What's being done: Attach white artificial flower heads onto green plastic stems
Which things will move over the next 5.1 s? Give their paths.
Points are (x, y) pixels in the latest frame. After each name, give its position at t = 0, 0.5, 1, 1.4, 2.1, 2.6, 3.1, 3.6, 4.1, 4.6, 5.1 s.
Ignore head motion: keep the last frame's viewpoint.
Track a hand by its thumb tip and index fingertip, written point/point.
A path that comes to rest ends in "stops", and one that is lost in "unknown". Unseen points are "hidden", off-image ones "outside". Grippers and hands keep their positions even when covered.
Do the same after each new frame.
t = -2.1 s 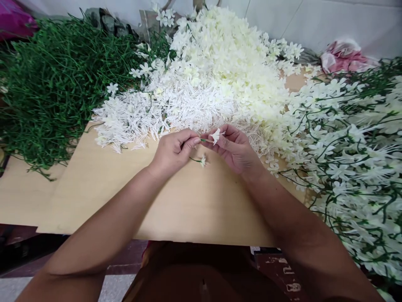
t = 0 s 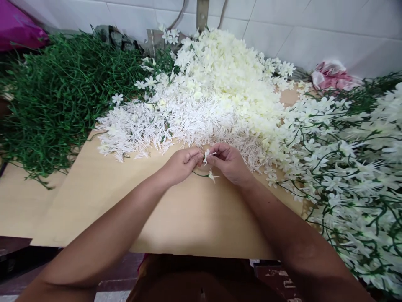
white flower head: hidden hidden hidden hidden (201, 148) (195, 146) (194, 143) (194, 141) (182, 137) (191, 142) (191, 142)
white plastic stamen: hidden hidden hidden hidden hidden hidden hidden (198, 138) (211, 135) (200, 143) (201, 143)
left hand: (206, 154)/(197, 165) (208, 154)/(199, 167) (206, 158)/(207, 166) (206, 159)/(207, 167) (204, 148)/(196, 151) (199, 146)/(191, 143) (197, 142)/(195, 138) (195, 140)/(193, 137) (187, 139)/(185, 136) (187, 141)/(186, 143) (187, 144)/(187, 145)
right hand: (200, 160)/(208, 156) (200, 161)/(209, 159) (320, 125)/(325, 119) (238, 132)/(231, 127) (202, 152)/(205, 150) (218, 121)/(214, 119) (220, 123)/(222, 120) (199, 139)/(201, 141) (201, 137)/(202, 138) (197, 144)/(197, 147) (195, 145)/(197, 147)

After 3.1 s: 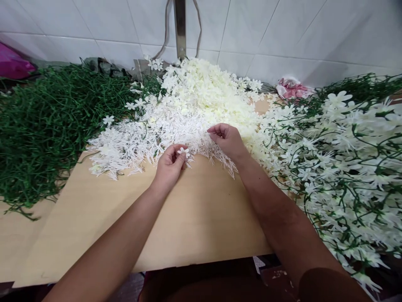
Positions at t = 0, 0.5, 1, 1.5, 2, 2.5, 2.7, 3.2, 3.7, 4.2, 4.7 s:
white flower head: (185, 154) (186, 152) (174, 150) (182, 153) stops
white plastic stamen: hidden (189, 149) (199, 145) (191, 154) (192, 153) (192, 153) (191, 154) (194, 154) (192, 153) stops
left hand: (188, 153)/(186, 149) (186, 151)/(184, 149) (179, 151)/(177, 149) (179, 152)/(178, 155) (179, 155)/(179, 156) (182, 156)/(180, 156) (182, 157)/(180, 156) (182, 157)/(180, 156) (189, 156)/(181, 156) (182, 155)/(179, 157) (181, 156)/(180, 159)
right hand: (207, 134)/(208, 131) (189, 150)/(191, 151) (191, 148)/(192, 148) (188, 154)/(188, 157) stops

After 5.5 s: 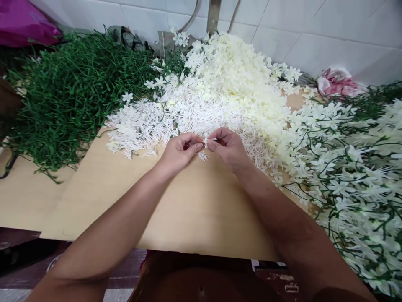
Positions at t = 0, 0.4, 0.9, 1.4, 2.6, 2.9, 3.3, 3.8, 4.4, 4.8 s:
white flower head: (205, 140) (202, 144) (207, 144) (208, 141) (205, 146) (203, 150) (201, 152) (201, 153) (205, 148) (201, 155)
left hand: (206, 146)/(201, 144) (204, 148)/(201, 150) (160, 110)/(168, 108) (164, 113)/(169, 118) (204, 148)/(200, 158) (202, 150)/(195, 161) (198, 149)/(192, 160) (197, 154)/(193, 161) (203, 148)/(198, 158) (201, 153)/(197, 163)
right hand: (203, 143)/(210, 140) (200, 147)/(202, 140) (202, 145)/(209, 143) (204, 143)/(210, 142) (207, 147)/(209, 148) (198, 155)/(208, 152) (197, 155)/(207, 153) (196, 157)/(206, 155) (203, 150)/(208, 147) (198, 160)/(206, 155)

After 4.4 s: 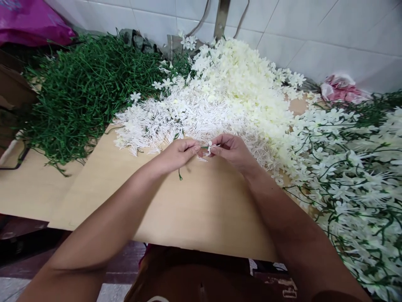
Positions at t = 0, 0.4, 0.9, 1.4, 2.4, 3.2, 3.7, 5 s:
white flower head: (209, 148) (205, 155) (203, 161) (191, 161) stops
green forked plastic stem: (180, 170) (178, 177) (170, 179) stops
white flower head: hidden hidden hidden hidden hidden hidden (187, 102) (226, 131)
white plastic stamen: hidden hidden hidden hidden (225, 143) (226, 139) (222, 135) (227, 132)
left hand: (207, 147)/(202, 158) (205, 153)/(200, 162) (200, 160)/(194, 169) (169, 113)/(170, 113) (167, 108)/(164, 107) (164, 103)/(164, 105) (188, 110)/(191, 101) (215, 122)/(218, 115)
right hand: (208, 150)/(211, 147) (201, 159)/(209, 154) (201, 164)/(206, 157) (215, 146)/(210, 148) (213, 143)/(216, 143) (215, 139)/(220, 140) (216, 136)/(219, 135) (226, 127)/(229, 129)

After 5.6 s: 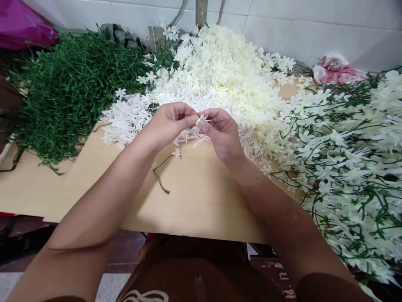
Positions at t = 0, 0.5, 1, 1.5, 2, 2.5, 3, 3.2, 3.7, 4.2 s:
white flower head: (177, 154) (177, 154) (186, 140) (194, 168) (179, 175) (169, 179) (167, 175) (175, 177) (176, 179) (179, 155)
green forked plastic stem: (155, 171) (159, 164) (181, 138) (178, 154) (172, 161) (164, 163) (163, 162) (167, 163) (169, 166) hidden
white flower head: (201, 121) (186, 139) (193, 131) (190, 131) (187, 139) (188, 140) (190, 136) (189, 137) (184, 140) (219, 130)
white plastic stamen: (208, 120) (191, 137) (199, 127) (196, 129) (194, 135) (193, 137) (195, 134) (193, 135) (190, 138) hidden
left hand: (198, 120)/(196, 120) (162, 187)/(165, 191) (191, 130)/(183, 134) (193, 131)/(183, 140) (191, 137)/(183, 140) (189, 141)/(184, 144) (191, 136)/(186, 145) (192, 135)/(185, 147) (187, 139)/(181, 148) (184, 126)/(187, 141)
right hand: (194, 119)/(201, 118) (184, 139)/(191, 139) (193, 130)/(197, 130) (188, 133)/(196, 133) (182, 139)/(192, 138) (181, 143)/(191, 140) (185, 139)/(193, 137) (185, 139)/(192, 137) (177, 143)/(190, 142) (220, 116)/(229, 125)

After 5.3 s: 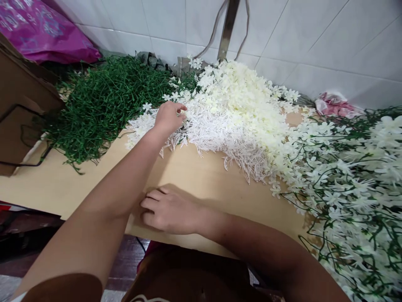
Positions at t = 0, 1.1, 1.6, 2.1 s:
left hand: (184, 117)/(186, 112) (210, 148)/(206, 146) stops
right hand: (149, 215)/(149, 215) (212, 144)/(213, 147) (211, 145)/(213, 148) (210, 146)/(212, 150)

